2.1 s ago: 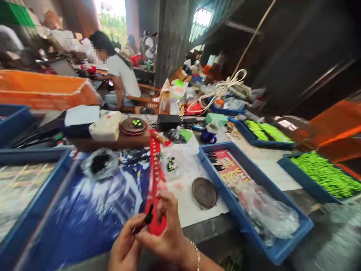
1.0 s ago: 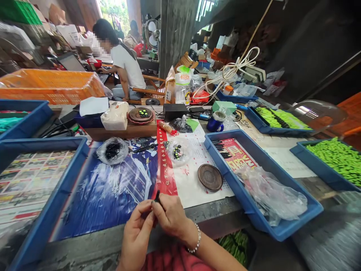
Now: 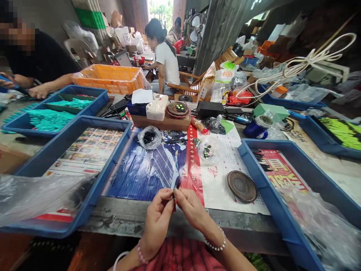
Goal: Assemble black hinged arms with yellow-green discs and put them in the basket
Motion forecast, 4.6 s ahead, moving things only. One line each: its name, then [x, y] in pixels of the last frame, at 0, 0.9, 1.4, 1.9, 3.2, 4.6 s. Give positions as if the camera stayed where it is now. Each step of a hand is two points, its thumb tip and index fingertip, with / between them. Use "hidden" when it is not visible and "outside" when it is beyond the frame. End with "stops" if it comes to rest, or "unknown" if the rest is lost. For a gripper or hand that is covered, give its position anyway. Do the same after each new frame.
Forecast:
black hinged arm: [175, 191] [167, 188] [165, 193] [160, 208] [166, 194] [153, 205]
left hand: [174, 198]/[175, 195] [171, 193]/[172, 188] [169, 198]/[174, 193] [159, 217]/[168, 207] [162, 205]/[170, 203] [143, 221]/[163, 203]
right hand: [173, 191]/[177, 206] [166, 204]/[173, 214] [163, 211]/[175, 222] [167, 226]/[184, 234] [162, 194]/[166, 205] [163, 224]/[174, 228]

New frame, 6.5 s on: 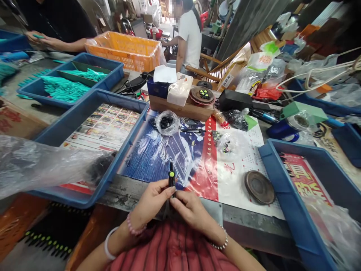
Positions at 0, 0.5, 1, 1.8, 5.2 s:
black hinged arm: [171, 181] [167, 194] [167, 184] [153, 205] hidden
left hand: [177, 187]/[180, 184] [158, 211]/[179, 196] [176, 193]/[176, 185] [149, 222]/[159, 204] [207, 125]/[204, 123]
right hand: [171, 198]/[180, 208] [181, 210]/[190, 223] [169, 203]/[180, 214] [154, 228]/[170, 234] unknown

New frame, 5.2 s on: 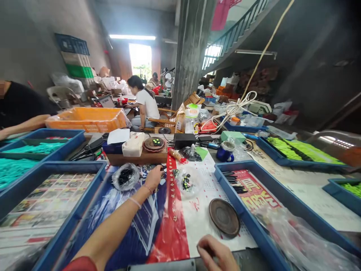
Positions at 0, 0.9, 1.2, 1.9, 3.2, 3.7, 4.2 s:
black hinged arm: [162, 172] [142, 256] [131, 255] [124, 261] hidden hidden [133, 249]
small yellow-green disc: hidden [185, 185] [152, 233] [143, 238] hidden hidden hidden
left hand: [166, 169]/[164, 168] [143, 260]/[147, 254] [137, 242]/[139, 239] [132, 246]/[136, 237] unknown

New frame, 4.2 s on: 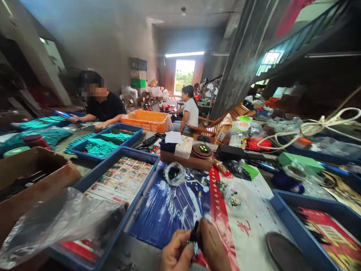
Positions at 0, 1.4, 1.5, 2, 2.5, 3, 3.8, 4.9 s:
black hinged arm: [194, 235] [195, 239] [195, 236] [193, 234] [183, 240] [187, 237] [181, 255] [176, 241]
small yellow-green disc: hidden hidden hidden hidden [182, 228] [188, 226] [182, 244] [176, 241]
left hand: [193, 241]/[194, 232] [192, 244]/[192, 237] [191, 246]/[192, 238] [191, 246]/[191, 239] [183, 231]/[181, 227] [189, 244]/[190, 237] [183, 264]/[188, 260] [171, 253]/[179, 250]
right hand: [201, 220]/[196, 242] [195, 229]/[195, 256] [193, 232]/[195, 249] [190, 235]/[193, 254] [184, 257]/[185, 261] [185, 266]/outside outside [171, 244]/[179, 249]

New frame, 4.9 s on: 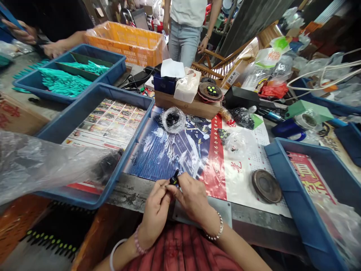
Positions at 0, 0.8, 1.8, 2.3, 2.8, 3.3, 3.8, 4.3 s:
black hinged arm: [174, 181] [170, 183] [162, 188] [158, 207] [165, 193] [160, 198] [164, 194] [156, 205]
small yellow-green disc: [174, 181] hidden [161, 181] [158, 203] [165, 185] [160, 192] [164, 188] [156, 198]
left hand: [169, 190]/[177, 187] [168, 193]/[174, 183] [166, 195]/[170, 191] [155, 220]/[160, 222] [166, 200]/[172, 192] [159, 206]/[166, 210] [164, 201]/[171, 199] [156, 214]/[162, 211]
right hand: [170, 186]/[177, 186] [169, 177]/[176, 193] [160, 207]/[167, 214] [169, 229]/[183, 227] [164, 209]/[168, 219] [165, 216]/[178, 222] [164, 211]/[172, 221] [161, 224]/[177, 228]

